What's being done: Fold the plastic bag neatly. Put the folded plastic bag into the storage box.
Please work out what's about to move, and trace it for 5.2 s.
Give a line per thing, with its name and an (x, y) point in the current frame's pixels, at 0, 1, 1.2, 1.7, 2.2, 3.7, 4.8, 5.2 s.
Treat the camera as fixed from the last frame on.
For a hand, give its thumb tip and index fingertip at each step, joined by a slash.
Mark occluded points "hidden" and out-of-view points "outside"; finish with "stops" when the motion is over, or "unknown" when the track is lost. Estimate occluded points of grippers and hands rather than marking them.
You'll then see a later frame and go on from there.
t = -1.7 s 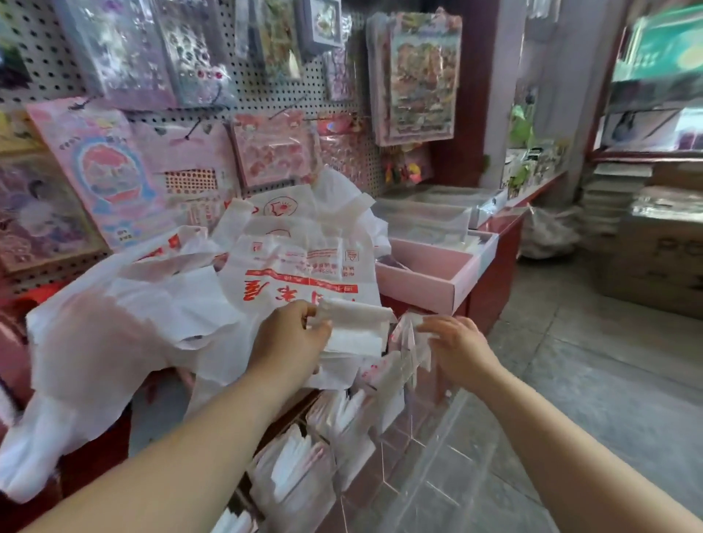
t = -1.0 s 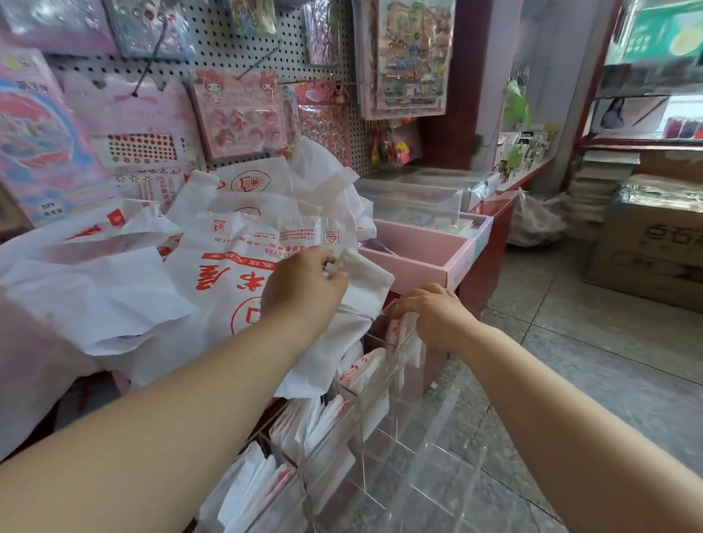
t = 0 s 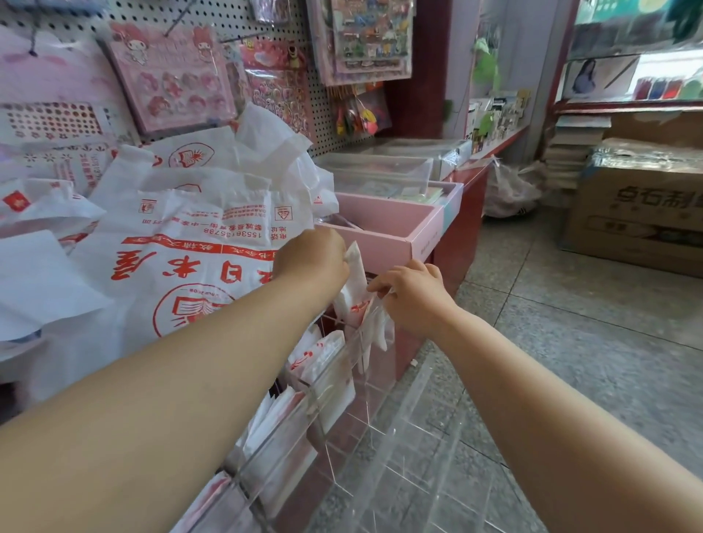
small folded white plastic bag: (350, 284) (353, 286) (357, 300) hidden hidden hidden hidden hidden
left hand: (333, 251)/(331, 263) (360, 274)/(351, 249) (352, 267)/(353, 269) (260, 304)/(264, 272) outside unknown
right hand: (389, 283)/(359, 282) (404, 284)/(376, 266) (378, 293)/(348, 259) (346, 315)/(335, 283) (186, 380)/(202, 300) unknown

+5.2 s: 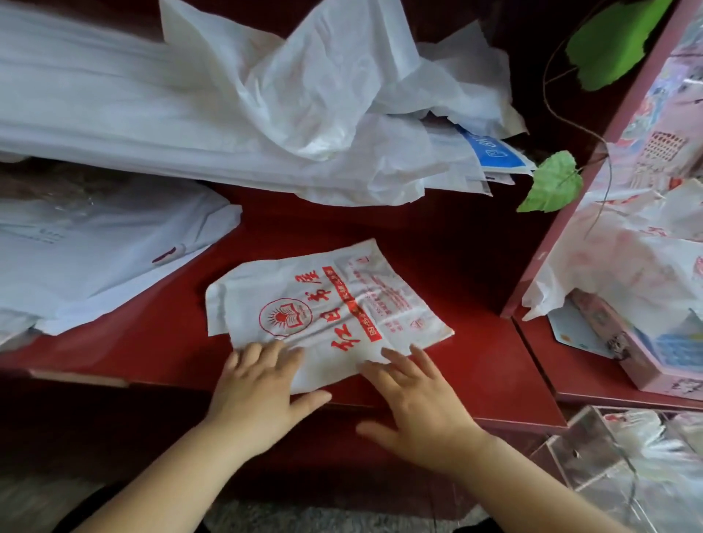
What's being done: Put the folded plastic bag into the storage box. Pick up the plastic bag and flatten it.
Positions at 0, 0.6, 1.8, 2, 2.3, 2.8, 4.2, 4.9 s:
white plastic bag with red print: (324, 308) (362, 329) (392, 358) (391, 358) (392, 357) (392, 372) (396, 334) (392, 331)
left hand: (328, 366)/(294, 386) (299, 397)/(285, 345) (280, 424)/(283, 398) (253, 411)/(267, 405) (264, 411)/(300, 418) (260, 455)/(288, 411) (384, 338)/(379, 305) (372, 363)/(355, 307)
right hand: (356, 422)/(363, 379) (414, 431)/(405, 387) (434, 480)/(428, 484) (448, 471)/(442, 467) (478, 476)/(469, 455) (499, 523)/(474, 495) (476, 333)/(482, 343) (388, 352)/(397, 316)

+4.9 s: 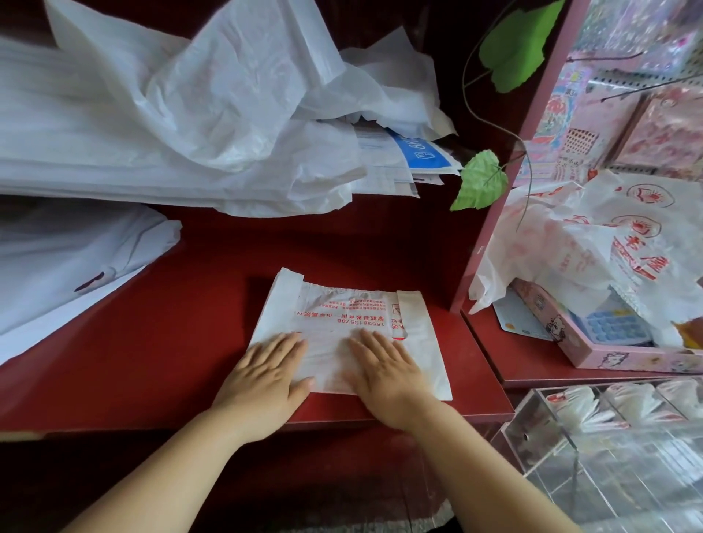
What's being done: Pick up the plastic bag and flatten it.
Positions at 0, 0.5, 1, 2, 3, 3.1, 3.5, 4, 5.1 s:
white plastic bag with red print: (346, 339) (336, 348) (343, 349) (336, 357) (330, 363) (328, 360) (324, 360) (328, 360) (315, 363)
left hand: (320, 376)/(304, 319) (271, 377)/(273, 392) (311, 314)/(307, 285) (267, 458)/(274, 391) (213, 373)/(214, 386) (212, 362)/(210, 367) (221, 341)/(214, 346) (266, 348)/(261, 316) (294, 365)/(258, 325)
right hand: (340, 362)/(348, 322) (399, 348)/(394, 324) (318, 317)/(322, 291) (375, 431)/(389, 396) (431, 369)/(439, 394) (427, 355)/(437, 379) (417, 333)/(417, 348) (409, 326)/(415, 339) (381, 371)/(393, 346)

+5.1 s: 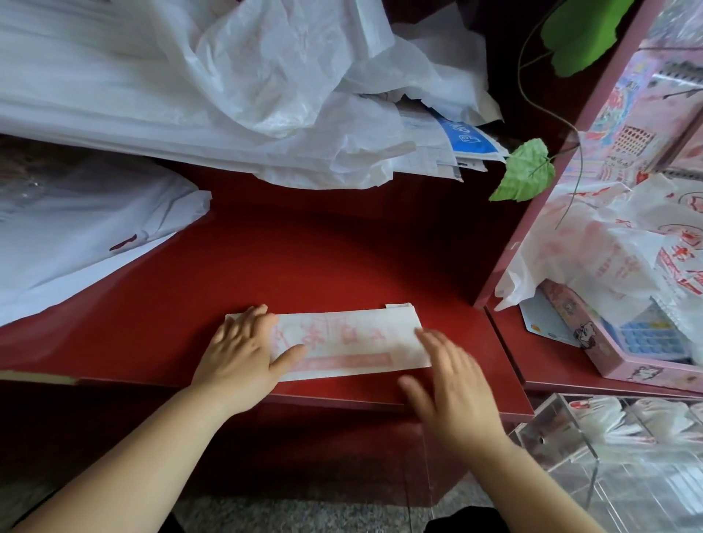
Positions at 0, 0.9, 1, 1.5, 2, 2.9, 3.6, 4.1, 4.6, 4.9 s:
white plastic bag with red print: (335, 342) (357, 359) (362, 350) (357, 324) (349, 325) (353, 323) (371, 360) (369, 353) (370, 358) (366, 362)
left hand: (316, 341)/(281, 299) (336, 410)/(339, 400) (358, 413)/(358, 370) (327, 332)/(313, 306) (334, 337)/(322, 311) (350, 337)/(347, 301) (354, 358)/(339, 358) (340, 342)/(331, 307) unknown
right hand: (401, 357)/(414, 334) (372, 411)/(362, 389) (382, 390)/(370, 379) (376, 324)/(384, 348) (371, 318)/(376, 330) (362, 374)/(363, 317) (403, 365)/(407, 376) (406, 344)/(406, 330) (405, 344)/(400, 327) (379, 375)/(372, 348)

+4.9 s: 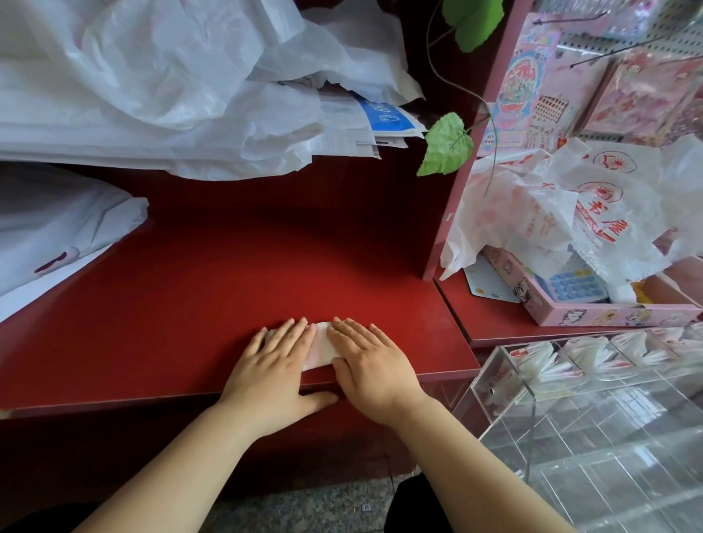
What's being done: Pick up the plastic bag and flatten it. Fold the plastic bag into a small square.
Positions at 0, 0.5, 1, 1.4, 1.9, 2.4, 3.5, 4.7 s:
white plastic bag with red print: (320, 345) (314, 387) (395, 395) (566, 418) (563, 447) (577, 462) (552, 453) hidden
crumpled white plastic bag: (511, 211) (511, 211) (511, 211) (511, 211) (511, 211) (511, 211) (511, 211) (340, 319)
left hand: (350, 403)/(319, 305) (278, 412)/(306, 374) (379, 385)/(389, 401) (563, 410)/(534, 412) (535, 475)/(548, 455) (595, 457)/(609, 424) (370, 323)/(353, 289) (235, 306)/(234, 275)
right hand: (332, 354)/(328, 331) (352, 394)/(336, 389) (428, 397)/(424, 418) (610, 428)/(593, 419) (586, 458)/(597, 417) (583, 461)/(597, 415) (557, 231)/(569, 210) (444, 323)/(436, 300)

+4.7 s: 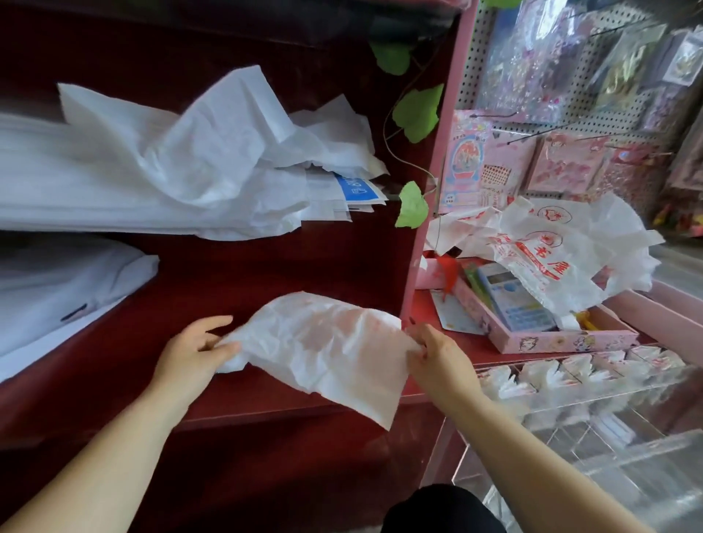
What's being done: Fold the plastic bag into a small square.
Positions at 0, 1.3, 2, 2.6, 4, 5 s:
crumpled white plastic bag: (327, 352) (300, 336) (297, 343) (307, 343) (314, 339) (319, 349)
left hand: (239, 340)/(239, 314) (170, 372)/(189, 354) (104, 378)/(127, 342) (144, 374)/(163, 357) (146, 395)/(143, 352) (253, 393)/(228, 356)
right hand: (412, 348)/(405, 331) (326, 358)/(325, 330) (350, 370)/(344, 331) (341, 372)/(332, 363) (345, 386)/(345, 375) (370, 349)/(379, 339)

